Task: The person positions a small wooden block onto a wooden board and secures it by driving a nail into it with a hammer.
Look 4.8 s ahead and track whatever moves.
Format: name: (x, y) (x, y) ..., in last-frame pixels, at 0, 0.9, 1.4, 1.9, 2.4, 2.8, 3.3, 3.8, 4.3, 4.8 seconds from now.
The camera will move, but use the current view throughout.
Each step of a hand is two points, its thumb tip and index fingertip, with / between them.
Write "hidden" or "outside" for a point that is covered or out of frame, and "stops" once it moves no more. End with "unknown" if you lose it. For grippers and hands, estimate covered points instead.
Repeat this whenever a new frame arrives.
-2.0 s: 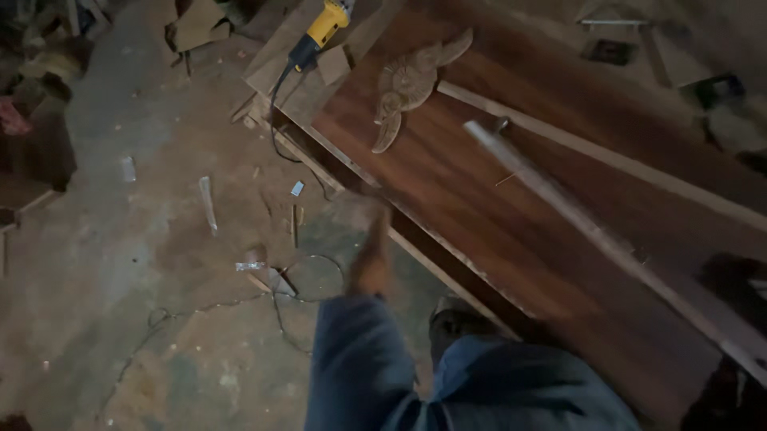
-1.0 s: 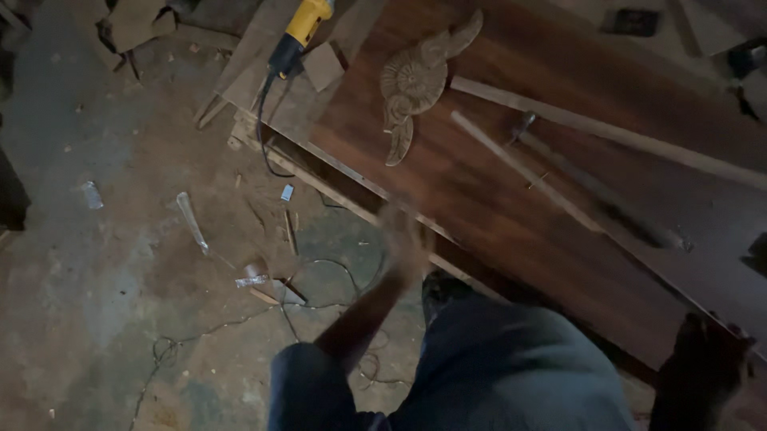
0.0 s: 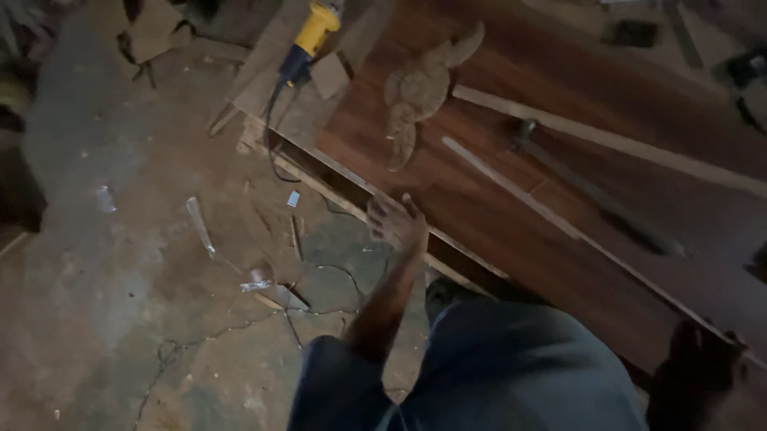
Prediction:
long thin wooden strip: (641, 280) (676, 329) (665, 331) (654, 319) (607, 281) (601, 278) (596, 277) (594, 277) (607, 288) (610, 294)
left hand: (410, 197)/(379, 192) (514, 241)/(536, 230) (512, 235)/(528, 230) (502, 226)/(516, 218) (510, 227)/(505, 204) (501, 229)/(491, 204) (498, 229)/(487, 203) (496, 228)/(485, 202) (496, 227)/(487, 204) (496, 235)/(496, 223)
right hand: (672, 351)/(703, 337) (712, 342)/(686, 344) (701, 358)/(712, 363) (668, 339)/(672, 318) (652, 314)/(646, 315) (639, 308)/(638, 301) (638, 309)/(637, 299) (635, 308)/(637, 299) (636, 309)/(641, 298) (653, 318)/(645, 304)

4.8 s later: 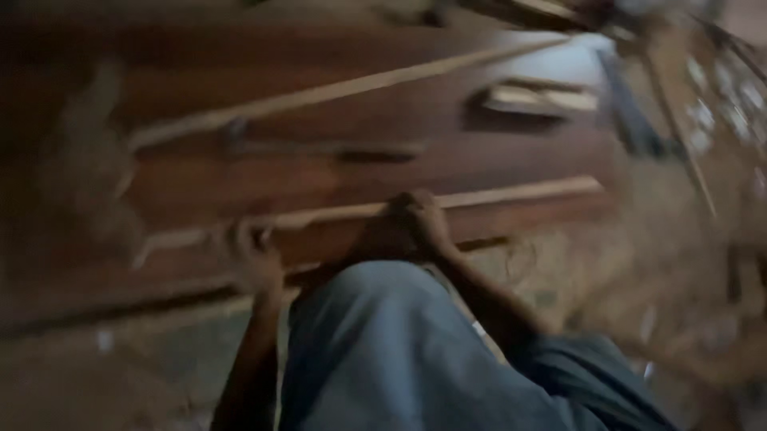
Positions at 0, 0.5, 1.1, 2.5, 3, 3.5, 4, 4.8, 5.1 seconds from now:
long thin wooden strip: (372, 210) (382, 208) (379, 207) (417, 189) (377, 188) (367, 189) (390, 195) stops
small square wooden block: outside outside outside outside outside outside outside (213, 248) (194, 253)
left hand: (262, 231)/(253, 222) (269, 229)/(242, 224) (272, 232)/(245, 223) (240, 219)/(196, 211) (249, 207)/(213, 193) (222, 227)/(188, 222) (3, 159)/outside (201, 265)/(191, 238) (185, 267)/(192, 248)
right hand: (405, 205)/(398, 197) (401, 213)/(397, 205) (400, 209)/(394, 199) (373, 133)/(373, 138) (372, 167)/(369, 162) (362, 189)/(358, 183) (377, 215)/(379, 204) (413, 158)/(413, 150) (422, 140)/(415, 135)

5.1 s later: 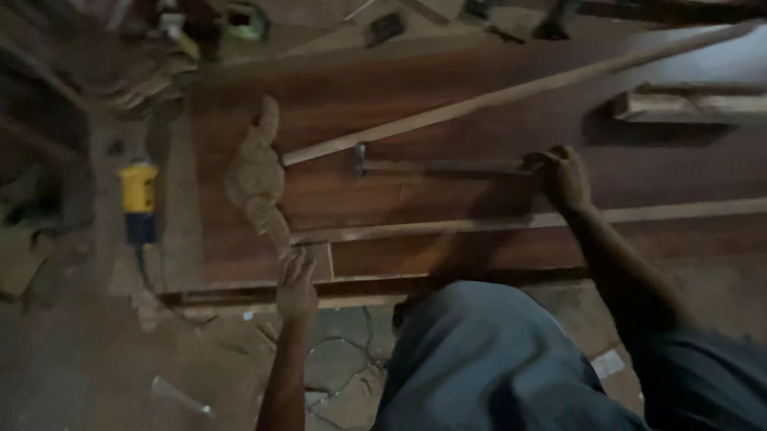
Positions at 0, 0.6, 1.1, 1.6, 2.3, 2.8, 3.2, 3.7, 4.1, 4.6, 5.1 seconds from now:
long thin wooden strip: (527, 221) (527, 221) (527, 221) (527, 221) (527, 221) (527, 221) (527, 221) (527, 221) (527, 221) (527, 221) (477, 217)
hammer with wooden handle: (441, 166) (441, 166) (441, 166) (444, 160) (390, 262) (382, 280) (368, 279) (354, 278) (358, 275) (380, 266) (392, 284)
left hand: (308, 275)/(314, 259) (350, 276)/(344, 260) (468, 253)/(464, 245) (366, 293)/(360, 288) (283, 251)/(287, 243) (288, 247)/(288, 239) (295, 246)/(292, 237) (300, 243)/(290, 230) (296, 246)/(284, 235) (281, 246)/(282, 235) (308, 295)/(301, 270)
right hand: (538, 165)/(530, 159) (558, 145)/(561, 159) (467, 262)/(475, 260) (487, 173)/(488, 150) (412, 323)/(411, 315) (396, 348)/(396, 344) (384, 339)/(393, 336) (376, 333)/(387, 331) (374, 335)/(383, 329) (393, 331)/(400, 327) (398, 353)/(404, 353)

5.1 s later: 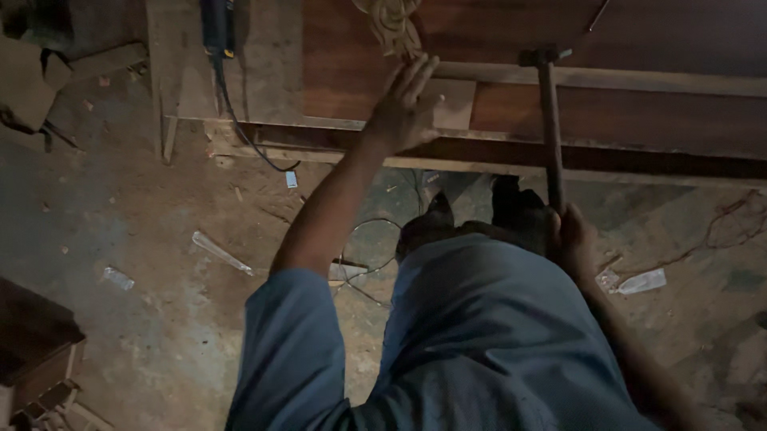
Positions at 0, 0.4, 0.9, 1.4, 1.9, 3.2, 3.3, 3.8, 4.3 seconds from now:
long thin wooden strip: (635, 80) (639, 81) (631, 82) (619, 77) (610, 81) (670, 91) (674, 91) (656, 86) (633, 84)
hammer with wooden handle: (552, 134) (535, 139) (533, 82) (507, 82) (514, 53) outside outside (519, 12) (509, 42)
left hand: (436, 136)/(444, 97) (433, 135)/(440, 99) (428, 134)/(435, 104) (420, 130)/(438, 94) stops
right hand: (552, 213)/(554, 216) (542, 216)/(547, 218) (531, 160)/(540, 127) (494, 159)/(499, 126) (493, 121)/(498, 90) (527, 105)/(528, 41) (524, 109)/(531, 43) (523, 80)/(534, 50) (507, 94)/(529, 65)

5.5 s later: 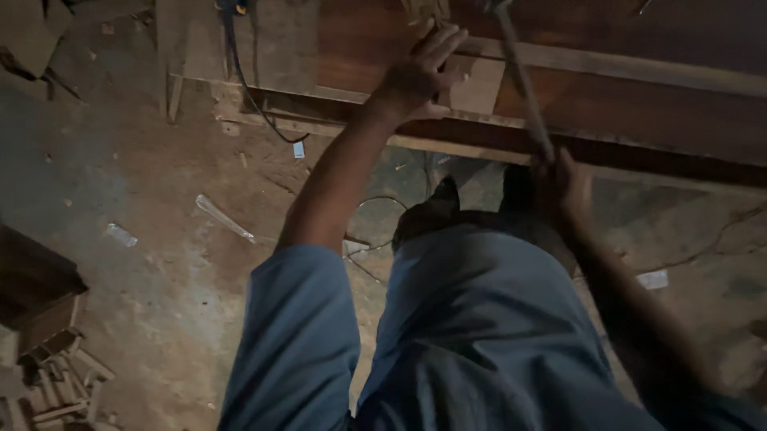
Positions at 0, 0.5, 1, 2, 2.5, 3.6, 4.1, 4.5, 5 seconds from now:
long thin wooden strip: (659, 72) (672, 73) (685, 77) (701, 80) (691, 81) (673, 94) (695, 93) stops
small square wooden block: (477, 85) (475, 86) (475, 86) (475, 86) (475, 86) (460, 90) (456, 92) (565, 114) (612, 125)
hammer with wooden handle: (524, 84) (517, 107) (524, 102) (584, 138) (589, 154) (559, 129) (598, 178) (660, 189) outside
left hand: (447, 101)/(459, 78) (456, 81)/(459, 43) (444, 99)/(462, 76) (445, 78)/(457, 76) (435, 113)/(451, 79) (423, 115)/(447, 79) (429, 116)/(445, 84) (534, 137)/(562, 88) (650, 127)/(658, 112)
right hand: (537, 160)/(542, 161) (533, 179)/(542, 176) (548, 185)/(550, 179) (561, 209)/(571, 199) (541, 185)/(552, 181) (558, 203)/(564, 201) (580, 244)/(578, 248) (631, 257)/(622, 256) (739, 277)/(721, 272)

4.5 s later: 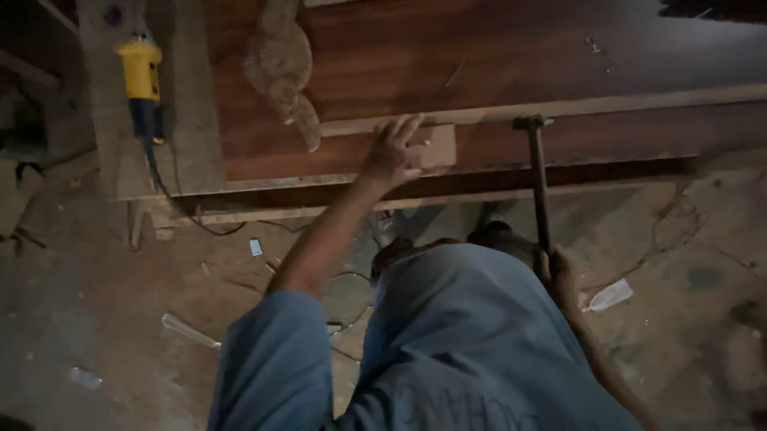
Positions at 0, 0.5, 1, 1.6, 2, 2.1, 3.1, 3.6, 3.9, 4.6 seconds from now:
small square wooden block: (434, 146) (471, 144) (459, 143) (459, 143) (459, 143) (459, 143) (459, 143) (459, 143) (459, 143) (417, 146)
hammer with wooden handle: (539, 186) (642, 173) (690, 213) (591, 172) (517, 173) (500, 169) (466, 162) (472, 160) (469, 149) (514, 179)
left hand: (420, 170)/(424, 128) (500, 138)/(500, 126) (602, 17)/(598, 23) (426, 126)/(430, 116) (406, 114)/(410, 112) (405, 116)/(410, 114) (410, 110)/(411, 112) (401, 107)/(406, 90) (398, 105)/(405, 87) (430, 153)/(435, 134)
right hand: (542, 249)/(537, 251) (634, 240)/(622, 241) (677, 267)/(669, 268) (599, 240)/(591, 242) (533, 239)/(530, 229) (520, 236)/(517, 228) (492, 216)/(498, 215) (495, 216)/(501, 214) (495, 210)/(501, 206) (523, 239)/(529, 237)

